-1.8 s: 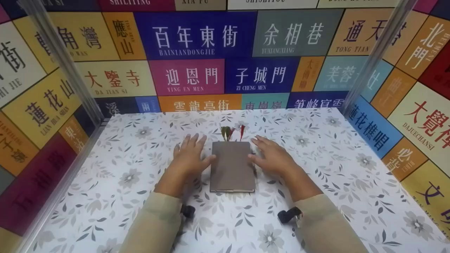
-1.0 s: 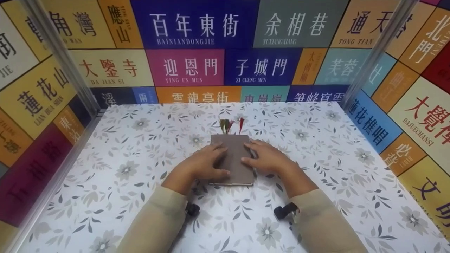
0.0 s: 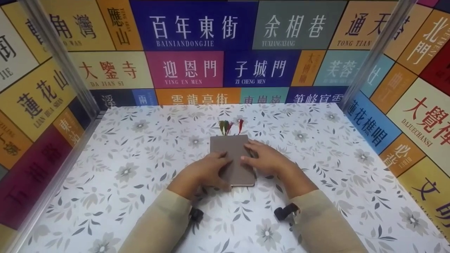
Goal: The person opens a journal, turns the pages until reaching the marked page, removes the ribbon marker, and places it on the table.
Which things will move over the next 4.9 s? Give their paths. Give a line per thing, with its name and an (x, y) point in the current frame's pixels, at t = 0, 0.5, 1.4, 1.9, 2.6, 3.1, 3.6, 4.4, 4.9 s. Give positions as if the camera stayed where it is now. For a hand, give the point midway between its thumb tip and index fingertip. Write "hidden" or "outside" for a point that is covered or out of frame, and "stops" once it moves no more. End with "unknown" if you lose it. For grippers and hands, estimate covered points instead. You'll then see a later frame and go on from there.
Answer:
gray-brown hardcover journal: (233, 161) (233, 158) (232, 157) (233, 157) (229, 157) (227, 158) (223, 158) (217, 158) (212, 159)
left hand: (235, 168) (239, 163) (247, 149) (243, 145) (229, 141) (217, 141) (209, 146) (205, 152) (206, 157)
right hand: (248, 147) (248, 138) (244, 133) (244, 134) (242, 147) (243, 154) (242, 156) stops

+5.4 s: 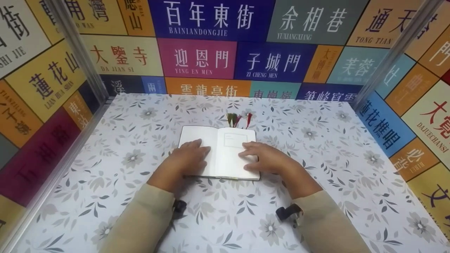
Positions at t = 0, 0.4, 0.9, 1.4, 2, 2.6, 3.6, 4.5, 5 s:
right hand: (248, 158) (249, 160) (252, 169) (255, 170) (258, 166) (257, 163) (252, 152) (243, 142) (243, 142)

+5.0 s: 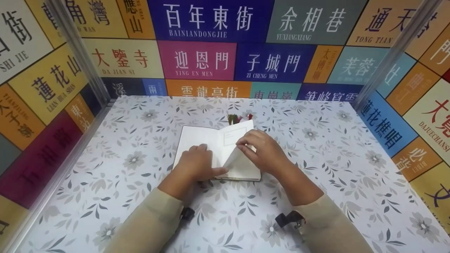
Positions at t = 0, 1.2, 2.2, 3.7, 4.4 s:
left hand: (222, 161) (223, 142) (223, 144) (219, 152) (217, 151)
right hand: (243, 143) (247, 153) (249, 166) stops

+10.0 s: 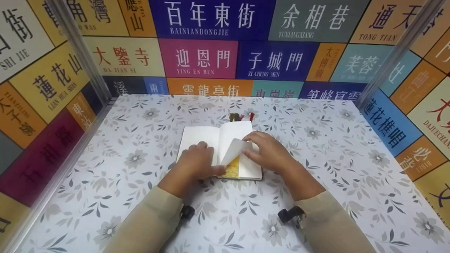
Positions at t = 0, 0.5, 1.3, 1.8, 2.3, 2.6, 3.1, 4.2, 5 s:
yellow tasseled bookmark: (232, 167) (232, 167) (232, 167) (232, 167) (232, 167) (232, 167) (232, 167) (220, 153) (223, 152)
left hand: (223, 159) (225, 143) (232, 150) (234, 152) (230, 148) (227, 148) (223, 150) (220, 153) unknown
right hand: (247, 143) (247, 141) (247, 146) (245, 150) (244, 149) (244, 150) (241, 150) (230, 146) (221, 146)

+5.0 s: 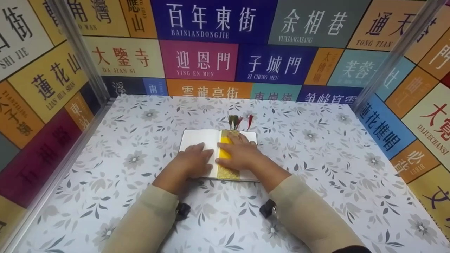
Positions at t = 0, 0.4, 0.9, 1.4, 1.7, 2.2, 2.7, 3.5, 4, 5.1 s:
yellow tasseled bookmark: (229, 155) (234, 155) (244, 154) (251, 152) (251, 152) (253, 150) (268, 143) (282, 146) (281, 150) (279, 153)
right hand: (221, 148) (226, 148) (237, 147) (248, 144) (258, 139) (264, 137) (282, 130) (296, 132) (295, 136) (265, 135)

